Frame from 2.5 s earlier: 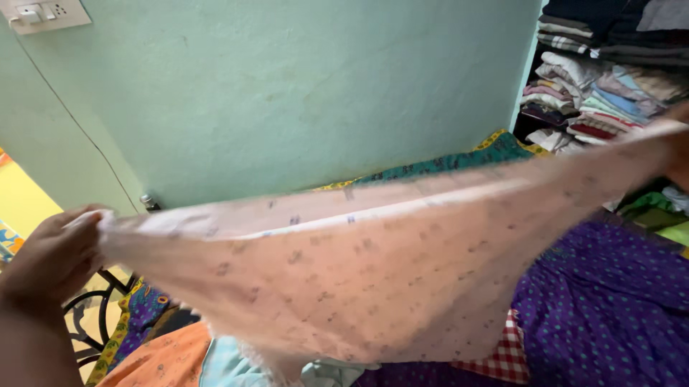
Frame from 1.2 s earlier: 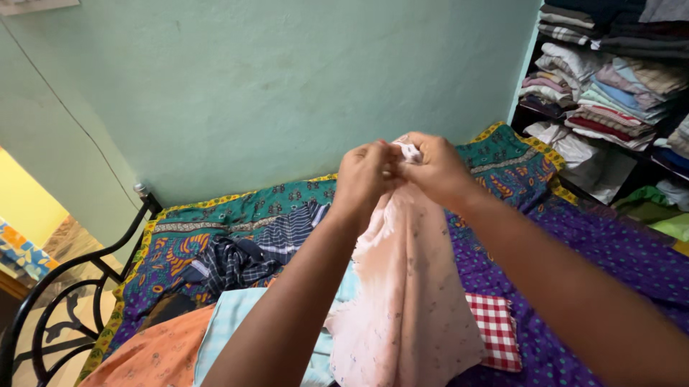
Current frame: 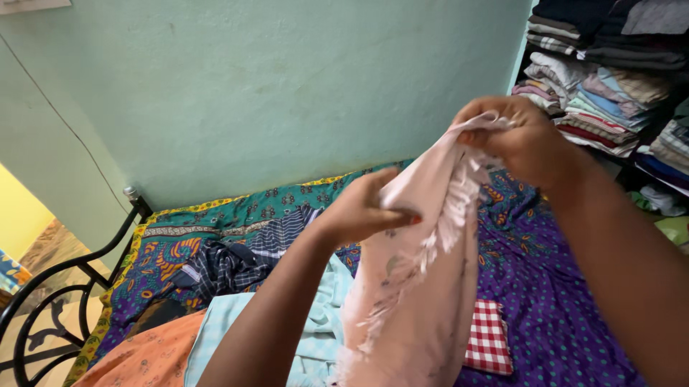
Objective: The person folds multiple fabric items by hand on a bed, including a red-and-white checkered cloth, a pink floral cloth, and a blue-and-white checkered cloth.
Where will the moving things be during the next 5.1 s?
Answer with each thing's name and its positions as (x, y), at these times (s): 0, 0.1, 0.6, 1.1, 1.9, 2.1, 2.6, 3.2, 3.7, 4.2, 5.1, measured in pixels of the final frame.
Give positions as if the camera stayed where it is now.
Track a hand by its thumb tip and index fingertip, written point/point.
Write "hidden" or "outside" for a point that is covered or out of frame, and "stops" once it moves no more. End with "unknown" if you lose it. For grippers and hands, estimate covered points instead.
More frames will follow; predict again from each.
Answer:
pink floral cloth: (418, 269) (421, 259) (386, 228) (366, 208) (389, 260) (388, 257) (377, 243) (389, 264) (401, 246) (408, 240) (386, 268)
left hand: (418, 221)/(413, 188) (396, 230)/(389, 208) (294, 139)/(274, 122) (239, 163)/(246, 153) (369, 136)/(370, 149) (379, 130)/(377, 147) (338, 170)/(338, 162) (373, 186)/(369, 175) (341, 339)/(338, 333) (374, 263)/(396, 272) (340, 216)/(378, 221)
right hand: (461, 138)/(456, 136) (478, 116)/(472, 114) (501, 102)/(503, 94) (533, 111)/(522, 107) (373, 143)/(362, 141) (368, 161)/(362, 146) (387, 144)/(383, 135) (354, 184)/(384, 172) (378, 140)/(421, 134) (379, 114)/(403, 103) (444, 212)/(425, 217)

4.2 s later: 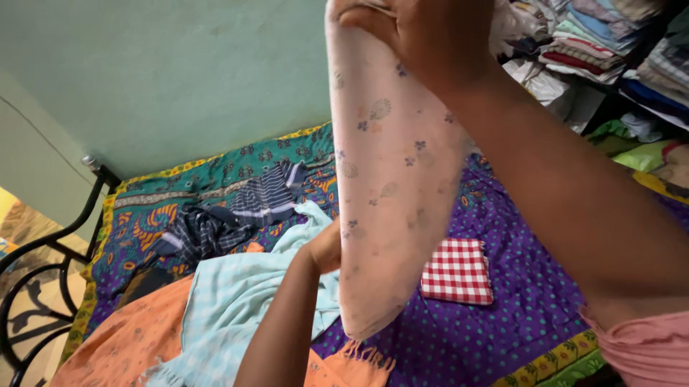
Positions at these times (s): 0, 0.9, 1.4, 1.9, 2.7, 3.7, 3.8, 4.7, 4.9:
pink floral cloth: (393, 177) (372, 209) (381, 239) (380, 222) (378, 194) (381, 256) stops
left hand: (358, 204)/(382, 212) (317, 156)/(361, 159) (324, 161)/(350, 170) (348, 200)/(338, 177) (343, 171)/(344, 168) (358, 246)/(352, 248) (357, 238)/(351, 240) (382, 261)/(372, 244) (366, 262)/(351, 259)
right hand: (353, 24)/(383, 8) (432, 146)/(412, 152) (425, 156)/(425, 118) (415, 205)/(403, 173) (409, 167)/(408, 161) (400, 243)/(402, 237) (397, 235)/(399, 229) (384, 255)/(390, 236) (389, 256)/(407, 238)

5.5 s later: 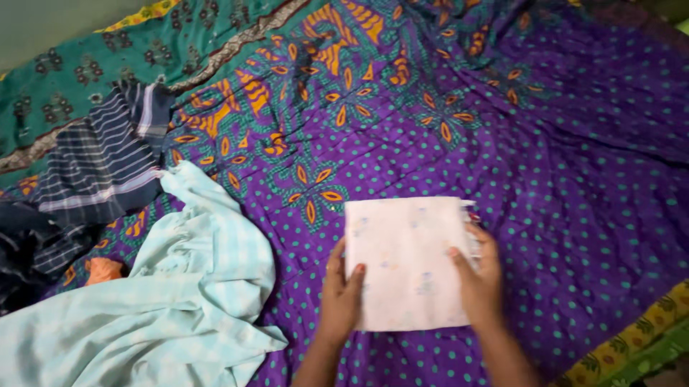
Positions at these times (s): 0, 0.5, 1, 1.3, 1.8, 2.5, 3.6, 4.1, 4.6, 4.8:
pink floral cloth: (409, 263) (428, 270) stops
light blue-and-white checkered cloth: (162, 306) (162, 306) (162, 306) (162, 306) (153, 349) outside (164, 354) outside (134, 341) (150, 338)
left hand: (362, 268)/(347, 241) (423, 280)/(410, 247) (426, 275)/(418, 241) (390, 313)/(378, 282) (253, 331)/(222, 319) outside outside unknown
right hand: (449, 251)/(464, 229) (448, 266)/(465, 232) (429, 270)/(440, 236) (412, 287)/(416, 258) (305, 365)/(287, 344) outside (345, 291)/(350, 278) unknown

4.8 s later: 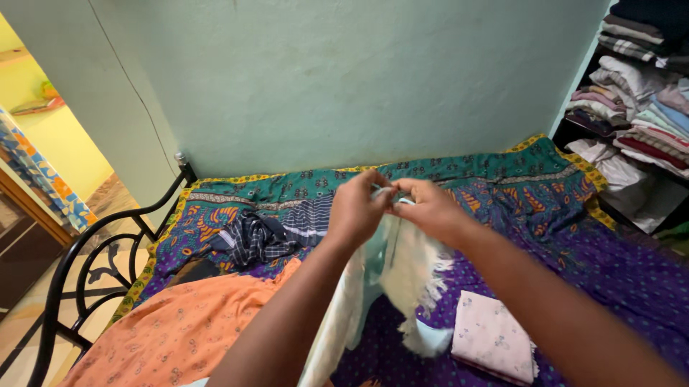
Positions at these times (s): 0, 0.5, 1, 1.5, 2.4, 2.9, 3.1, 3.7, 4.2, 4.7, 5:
light blue-and-white checkered cloth: (382, 274) (365, 285) (378, 290) (374, 313) (388, 303) (379, 293) (386, 292) (386, 314) (389, 310) (376, 308) (389, 319)
left hand: (389, 190)/(381, 186) (287, 226)/(292, 221) (304, 227)/(303, 217) (379, 234)/(376, 239) (367, 249)/(361, 238) (289, 242)/(290, 233) (323, 226)/(322, 226) (389, 249)/(391, 241) (353, 267)/(352, 257) (363, 235)/(368, 238) (387, 249)/(391, 248)
right hand: (387, 207)/(383, 197) (413, 206)/(420, 204) (489, 197)/(495, 193) (383, 249)/(381, 236) (408, 240)/(411, 249) (458, 221)/(460, 230) (461, 221)/(462, 216) (394, 260)/(389, 257) (400, 252)/(406, 255) (405, 256)/(399, 254) (394, 262)/(389, 255)

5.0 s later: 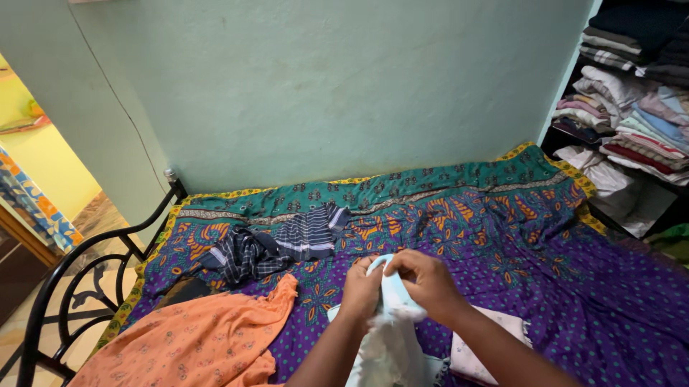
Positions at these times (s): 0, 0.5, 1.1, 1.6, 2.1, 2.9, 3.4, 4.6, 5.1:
light blue-and-white checkered cloth: (390, 339) (391, 340) (396, 338) (369, 332) (352, 298) (310, 297) (317, 289) (389, 245) (409, 246)
left hand: (384, 264)/(389, 262) (381, 271)/(380, 266) (380, 271)/(386, 264) (357, 239)/(367, 228) (286, 167)/(295, 159) (211, 107)/(219, 91) (154, 140)/(158, 118) (105, 171)/(114, 169) (95, 170)/(101, 169)
right hand: (393, 278)/(387, 271) (389, 275)/(388, 275) (388, 278)/(392, 273) (384, 336)/(374, 326) (409, 260)/(406, 266) (410, 381)/(403, 376) (492, 302)/(492, 301) (665, 71)/(663, 71) (648, 38)/(650, 33)

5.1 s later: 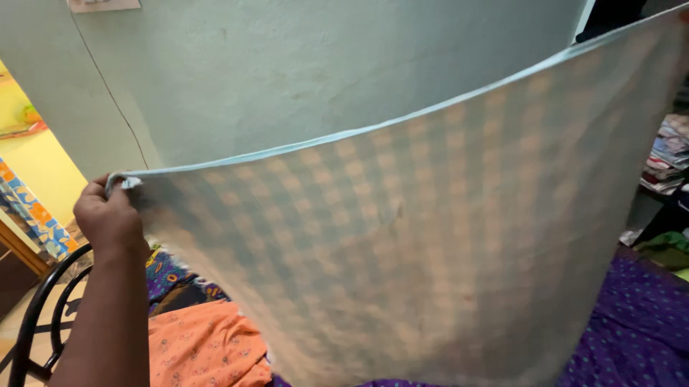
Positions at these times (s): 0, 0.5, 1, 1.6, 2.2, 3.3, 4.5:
light blue-and-white checkered cloth: (409, 247) (369, 281) (387, 297) (394, 284) (403, 284) (398, 231) (408, 251)
left hand: (122, 178)/(127, 176) (109, 194)/(118, 193) (353, 165)/(348, 176) (380, 155)/(393, 175) (374, 208)/(366, 188) (294, 159)/(290, 167) (426, 149)/(416, 141)
right hand: (624, 56)/(626, 51) (578, 132)/(580, 126) (412, 166)/(420, 161) (389, 173)/(397, 162) (410, 172)/(409, 166) (506, 126)/(510, 118) (421, 154)/(424, 138)

